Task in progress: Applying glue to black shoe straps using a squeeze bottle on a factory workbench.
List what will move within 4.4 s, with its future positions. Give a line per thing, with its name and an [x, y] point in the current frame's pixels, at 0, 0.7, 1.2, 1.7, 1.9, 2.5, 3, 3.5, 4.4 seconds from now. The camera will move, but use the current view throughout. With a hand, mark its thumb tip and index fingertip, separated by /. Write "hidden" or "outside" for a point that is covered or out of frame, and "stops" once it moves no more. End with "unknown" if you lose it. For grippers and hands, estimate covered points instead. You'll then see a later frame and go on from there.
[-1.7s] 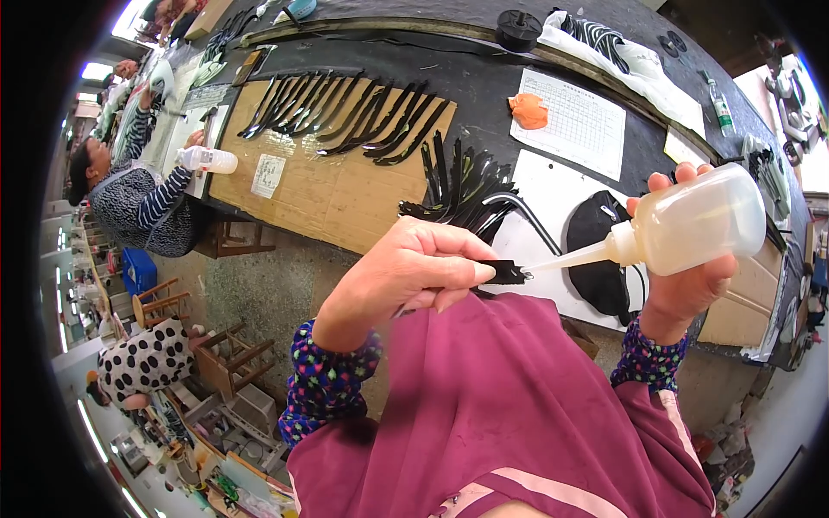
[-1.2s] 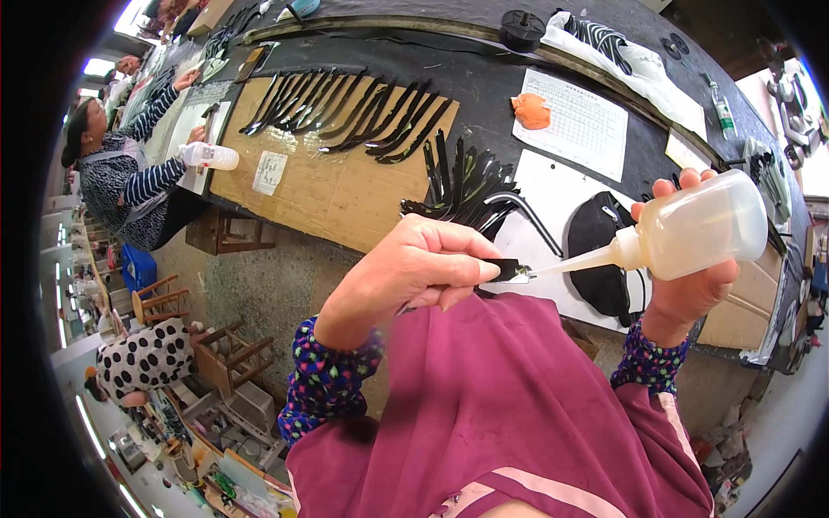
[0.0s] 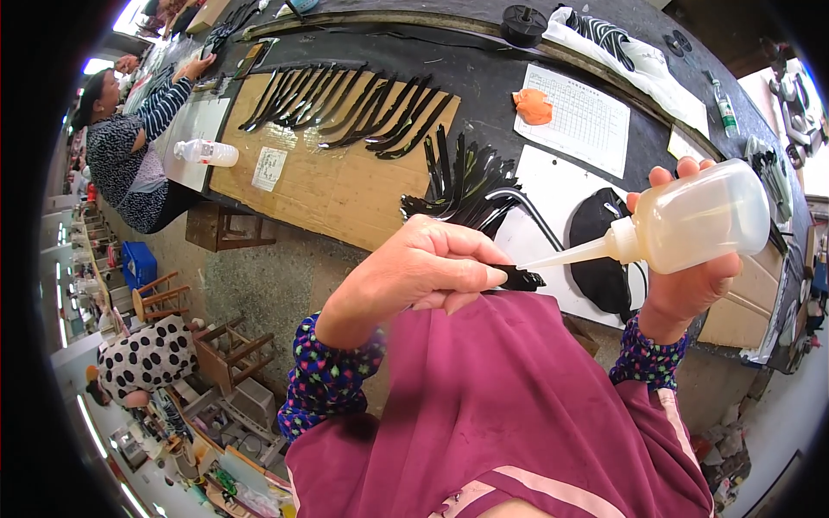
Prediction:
translucent glue squeeze bottle: [689, 220] [692, 224] [693, 228] [686, 221] [686, 220] [685, 224] [684, 226] [687, 228] [678, 234]
glossy black strap: [514, 277] [507, 267] [501, 260] [511, 278] [512, 279] [504, 277] [502, 274] [500, 272] [493, 268]
left hand: [492, 277]/[503, 272] [487, 266]/[500, 262] [480, 257]/[493, 255] [489, 280]/[504, 273] [488, 279]/[502, 275] [482, 275]/[495, 271] [483, 271]/[492, 267] [480, 269]/[492, 265] [472, 262]/[485, 260]
right hand: [739, 267]/[696, 156] [738, 268]/[699, 161] [738, 269]/[698, 164] [737, 266]/[693, 158] [735, 264]/[691, 157] [737, 270]/[691, 160] [735, 272]/[691, 162] [734, 274]/[693, 167] [722, 276]/[683, 169]

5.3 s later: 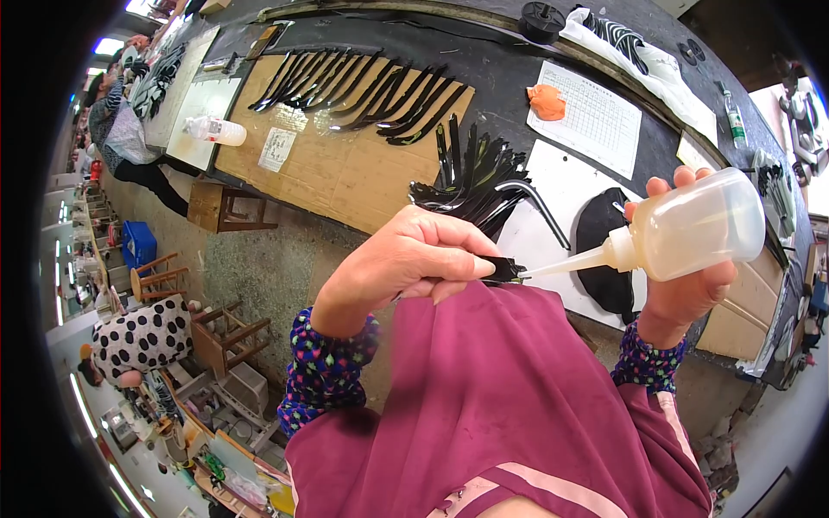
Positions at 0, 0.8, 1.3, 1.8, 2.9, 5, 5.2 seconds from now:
translucent glue squeeze bottle: [688, 228] [687, 224] [639, 189] [564, 113] [664, 182] [694, 246] [693, 245]
glossy black strap: [501, 269] [497, 273] [332, 184] [260, 126] hidden hidden hidden
glossy black strap: [540, 205] [540, 205] [540, 205] [540, 205] [539, 201] [490, 284] [490, 280]
left hand: [483, 265]/[493, 263] [477, 269]/[491, 265] [329, 179]/[347, 176] [263, 97]/[263, 102] [521, 194]/[531, 180] [468, 297]/[477, 289] [466, 294]/[476, 283]
right hand: [733, 271]/[694, 165] [729, 266]/[692, 164] [674, 207]/[643, 144] [589, 101]/[576, 94] [709, 199]/[686, 168] [726, 303]/[709, 172] [727, 314]/[712, 176]

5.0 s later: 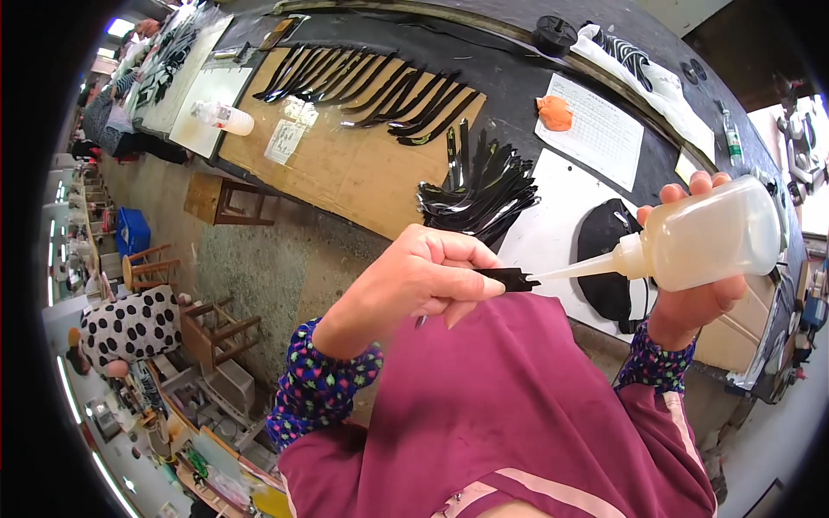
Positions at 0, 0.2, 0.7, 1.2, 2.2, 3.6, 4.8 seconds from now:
translucent glue squeeze bottle: [701, 238] [701, 237] [699, 233] [692, 225] [692, 230] [679, 222] [642, 142]
glossy black strap: [505, 277] [505, 273] [505, 273] [511, 284] [506, 278] [498, 270] [383, 71]
left hand: [490, 285]/[498, 278] [488, 281]/[496, 273] [486, 283]/[493, 272] [491, 293]/[497, 284] [485, 287]/[494, 277] [478, 274]/[487, 267] [387, 78]/[378, 78]
right hand: [732, 286]/[713, 174] [733, 296]/[716, 177] [736, 281]/[706, 167] [732, 270]/[694, 154] [730, 274]/[693, 161] [724, 259]/[686, 161] [670, 136]/[657, 128]

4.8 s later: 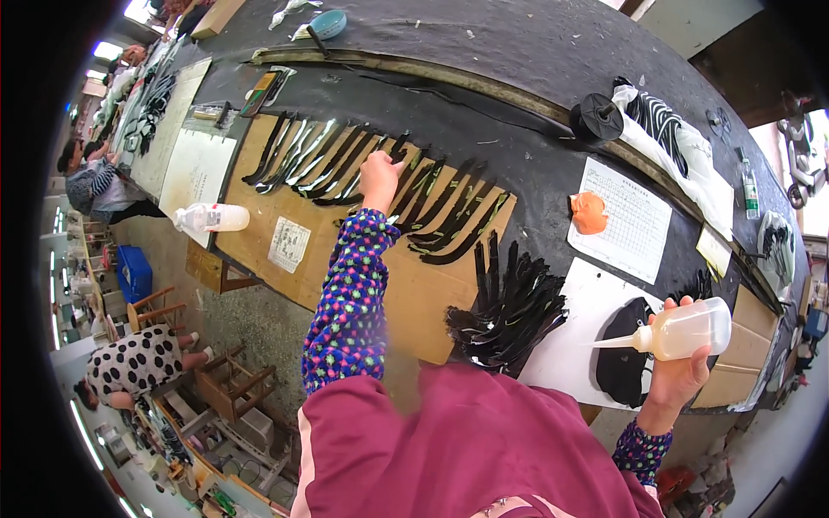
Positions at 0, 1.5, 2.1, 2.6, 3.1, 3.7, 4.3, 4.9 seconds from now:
translucent glue squeeze bottle: [683, 330] [711, 391] [716, 424] [701, 445] [696, 447] [697, 442] stops
glossy black strap: hidden [496, 258] [550, 446] [536, 467] [531, 465] [537, 466] [538, 463] [536, 458]
left hand: [399, 165]/[387, 163] [514, 272]/[509, 260] [555, 455]/[557, 437] [533, 476]/[535, 460] [528, 475]/[532, 458] [537, 474]/[539, 460] [534, 470]/[537, 461] [529, 464]/[535, 454]
right hand: [709, 350]/[699, 300] [730, 418]/[728, 358] [728, 463]/[741, 375] [710, 485]/[731, 392] [703, 485]/[726, 394] [707, 484]/[726, 388] [707, 480]/[724, 385] [706, 477]/[722, 383]

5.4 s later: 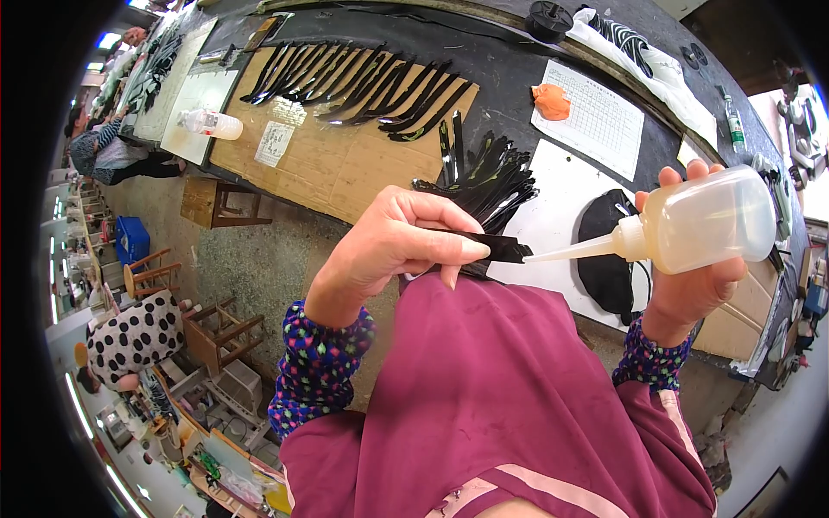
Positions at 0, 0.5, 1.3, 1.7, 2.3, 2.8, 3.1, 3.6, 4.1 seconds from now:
translucent glue squeeze bottle: [698, 223] [692, 220] [655, 184] [619, 147] [616, 165] [636, 168] [602, 148] [549, 106] [543, 125]
glossy black strap: [484, 245] [479, 235] [346, 146] [319, 156] [383, 167] [348, 161] [270, 158] [242, 56] [258, 73]
left hand: [472, 249]/[476, 237] [467, 237]/[471, 229] [342, 151]/[345, 154] [318, 158]/[320, 159] [378, 170]/[376, 171] [344, 166]/[343, 168] [269, 161]/[269, 161] [246, 52]/[242, 54] [267, 58]/[261, 58]
right hand: [741, 267]/[705, 162] [734, 262]/[701, 161] [685, 184]/[662, 156] [649, 139]/[628, 125] [646, 156]/[622, 138] [669, 168]/[642, 143] [631, 140]/[608, 122] [569, 96]/[561, 91] [558, 110]/[559, 110]

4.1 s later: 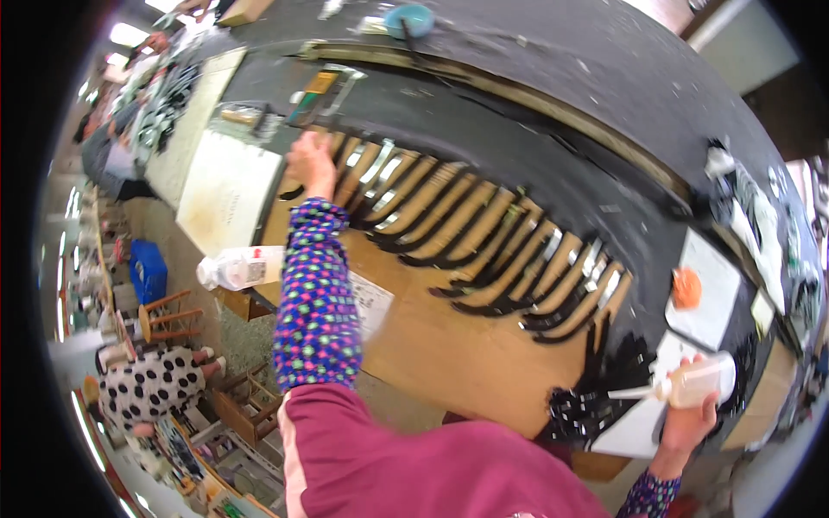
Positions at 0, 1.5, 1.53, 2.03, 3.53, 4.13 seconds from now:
translucent glue squeeze bottle: [697, 382] [746, 435] [745, 434] [760, 467] [752, 490] hidden
glossy black strap: hidden [599, 393] [599, 396] [644, 499] outside outside
left hand: [318, 139]/[309, 137] [608, 393]/[604, 389] [607, 393]/[604, 387] [654, 501]/[657, 483] outside outside
right hand: [718, 392]/[709, 354] [759, 447]/[757, 412] [759, 446]/[757, 411] unknown

